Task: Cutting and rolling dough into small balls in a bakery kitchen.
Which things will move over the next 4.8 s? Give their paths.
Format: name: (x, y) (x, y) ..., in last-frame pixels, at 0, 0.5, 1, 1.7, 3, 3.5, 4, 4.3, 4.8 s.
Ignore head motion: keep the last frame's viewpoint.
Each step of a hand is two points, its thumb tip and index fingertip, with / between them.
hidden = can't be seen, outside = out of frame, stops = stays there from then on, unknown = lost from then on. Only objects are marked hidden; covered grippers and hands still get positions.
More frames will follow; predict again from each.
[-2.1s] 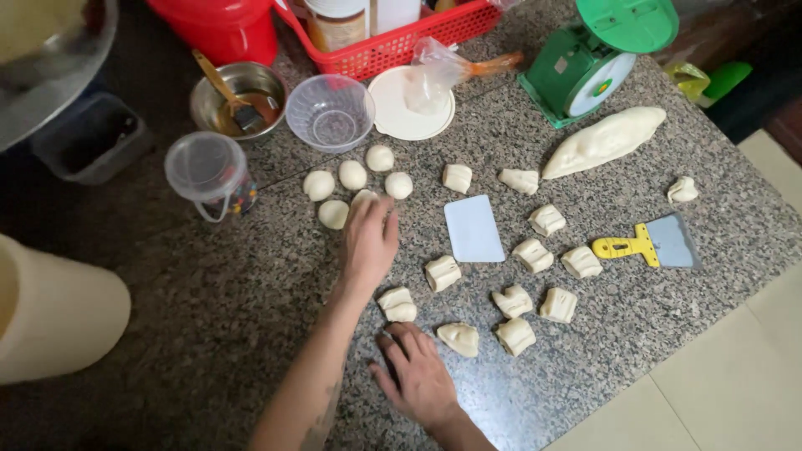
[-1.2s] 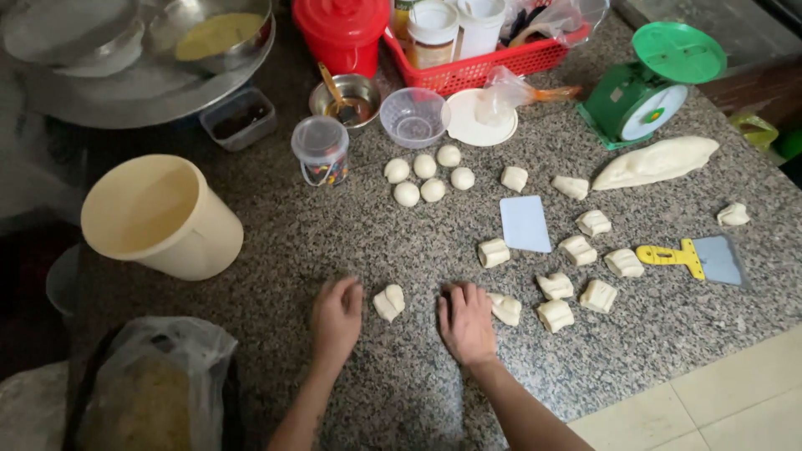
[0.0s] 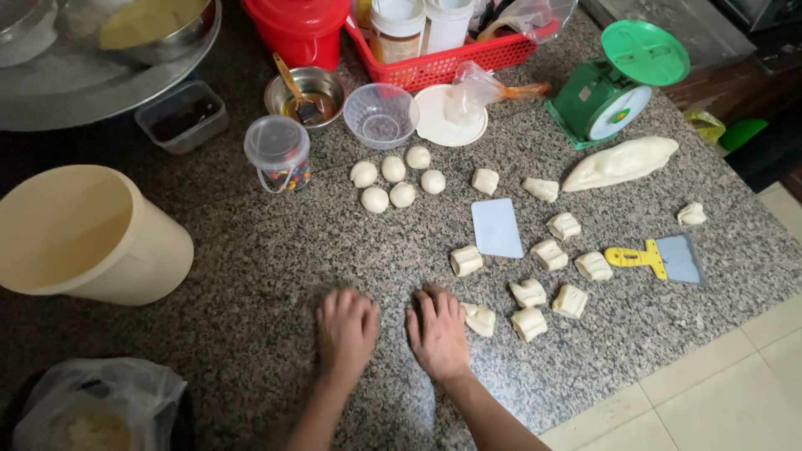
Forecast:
left hand: (376, 306)/(369, 313) (373, 333)/(365, 332) (344, 333)/(348, 330) (360, 305)/(347, 319) (356, 312)/(346, 319) (365, 345)/(359, 350) (346, 348)/(344, 368) (356, 320)/(350, 317) (368, 356)/(364, 357)

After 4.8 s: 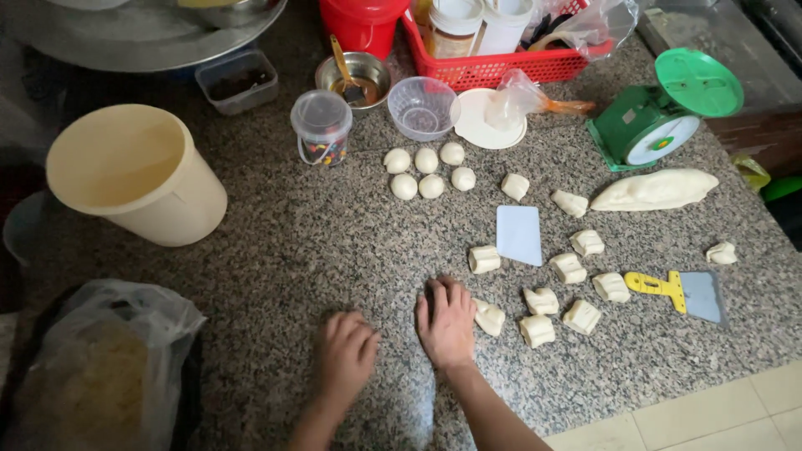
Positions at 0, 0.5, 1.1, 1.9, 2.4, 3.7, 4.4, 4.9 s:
dough piece: hidden (347, 338) (343, 314) (370, 281) (413, 205) (405, 211) stops
dough piece: (484, 259) (484, 259) (484, 259) (483, 259) (487, 270) hidden hidden (354, 304)
left hand: (376, 336)/(372, 337) (361, 333)/(360, 333) (358, 299)/(348, 298) (382, 289)/(366, 258) (423, 218)/(409, 178) (367, 273)/(351, 280) (385, 306)/(380, 310) (367, 294)/(360, 295)
right hand: (420, 297)/(431, 282) (420, 297)/(430, 283) (416, 305)/(430, 278) (482, 266)/(482, 242) (481, 277)/(495, 267) (415, 298)/(409, 270) stops

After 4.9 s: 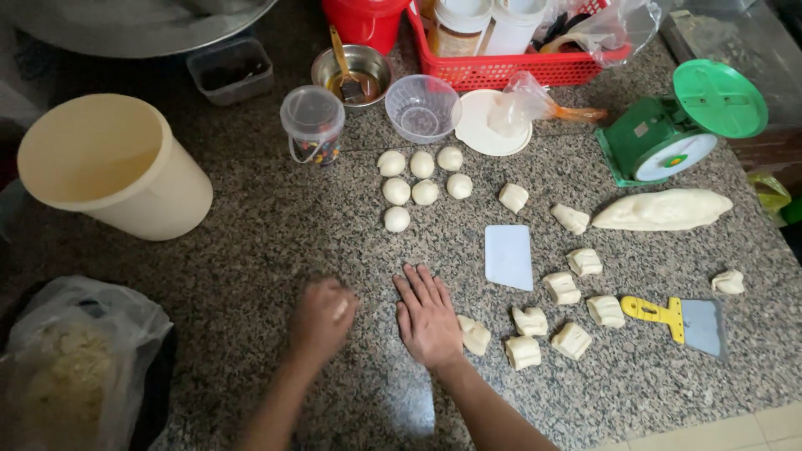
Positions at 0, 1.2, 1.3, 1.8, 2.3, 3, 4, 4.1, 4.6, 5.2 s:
dough piece: (340, 308) hidden hidden (326, 305) (317, 293) hidden (330, 322) (325, 297) (328, 325) (332, 360)
left hand: (353, 299)/(347, 300) (379, 311)/(369, 314) (354, 307)/(350, 325) (339, 297)/(333, 295) (329, 281)/(323, 281) (371, 327)/(367, 325) (345, 312)/(336, 313) (338, 282)/(330, 287) (354, 296)/(346, 298) (342, 372)/(343, 337)
right hand: (399, 305)/(399, 275) (396, 302)/(396, 273) (396, 302)/(396, 272) (397, 303)/(396, 273) (396, 303)/(395, 273) (396, 301)/(396, 272) (396, 302)/(391, 274) (397, 302)/(392, 274) (395, 301)/(395, 272) (443, 308)/(450, 279)

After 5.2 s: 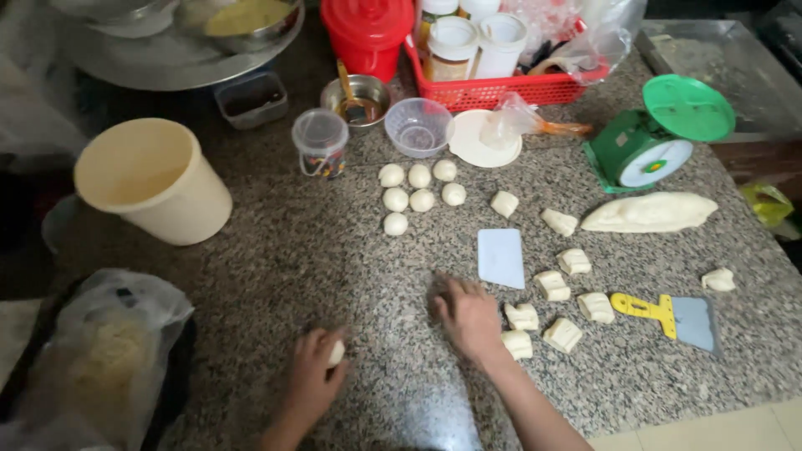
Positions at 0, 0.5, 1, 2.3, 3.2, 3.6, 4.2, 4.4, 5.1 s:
dough piece: (336, 353) (424, 228) stops
dough piece: (459, 322) (457, 323) (450, 337) (423, 284) (440, 299) (436, 289) (442, 278) (435, 285) (381, 303)
left hand: (345, 365)/(346, 331) (429, 240)/(433, 202) (412, 247)/(410, 218) (412, 298)/(411, 284) (427, 278)/(420, 247) (426, 253)/(428, 273) (432, 265)/(437, 267) (423, 265)/(433, 271) (374, 285)/(360, 295)
right hand: (438, 301)/(445, 275) (460, 321)/(458, 315) (451, 332)/(455, 321) (430, 306)/(437, 302) (444, 291)/(441, 282) (458, 270)/(459, 246) (449, 272)/(443, 270) (452, 265)/(444, 260) (430, 302)/(437, 286)

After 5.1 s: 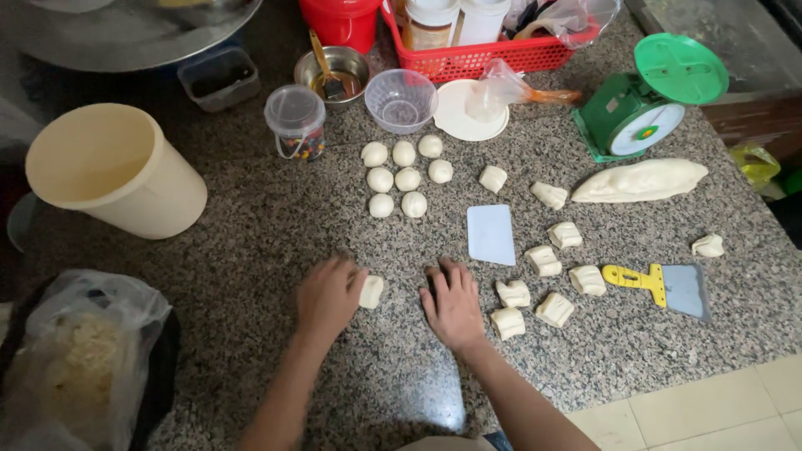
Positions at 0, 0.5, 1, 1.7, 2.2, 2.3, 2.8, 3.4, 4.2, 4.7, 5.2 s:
dough piece: (370, 292) hidden hidden hidden (331, 285) (332, 265) (337, 285) (344, 311) (345, 323) (346, 330) (325, 307)
left hand: (362, 272)/(348, 283) (372, 267)/(363, 267) (358, 243)/(348, 256) (359, 289)/(350, 305) (348, 280)/(339, 279) (346, 255)/(337, 255) (360, 265)/(354, 281) (354, 301)/(354, 305) (373, 306)/(364, 317) (359, 314)/(353, 324) (340, 297)/(331, 299)

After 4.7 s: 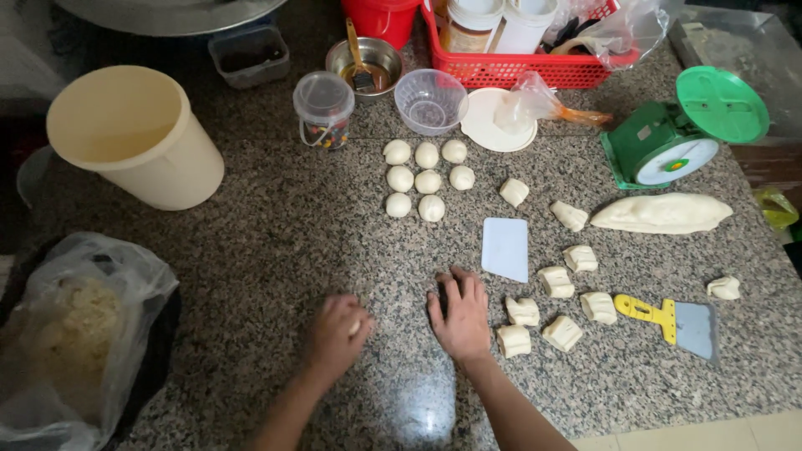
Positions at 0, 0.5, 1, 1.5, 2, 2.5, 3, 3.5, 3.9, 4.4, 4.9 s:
dough piece: (355, 328) (336, 303) (353, 325) (415, 259) (466, 201) stops
dough piece: (523, 311) (523, 311) (523, 311) (523, 311) (523, 311) (523, 311) (507, 301) (409, 262) (416, 243) (424, 247) (419, 249)
left hand: (370, 313)/(362, 323) (351, 294)/(342, 294) (374, 317)/(364, 308) (421, 274)/(426, 233) (458, 206)/(467, 180) (343, 257)/(332, 265) (332, 284)/(329, 275) (400, 257)/(399, 240) (405, 236)/(397, 210) (409, 237)/(410, 246) (408, 243)/(406, 230)
right hand: (429, 295)/(437, 279) (431, 294)/(440, 279) (432, 295)/(442, 278) (431, 292)/(441, 275) (434, 291)/(442, 272) (460, 285)/(464, 277) (493, 314)/(508, 294) (422, 249)/(410, 241) (426, 237)/(419, 225) (419, 239)/(428, 216) (425, 238)/(424, 219)

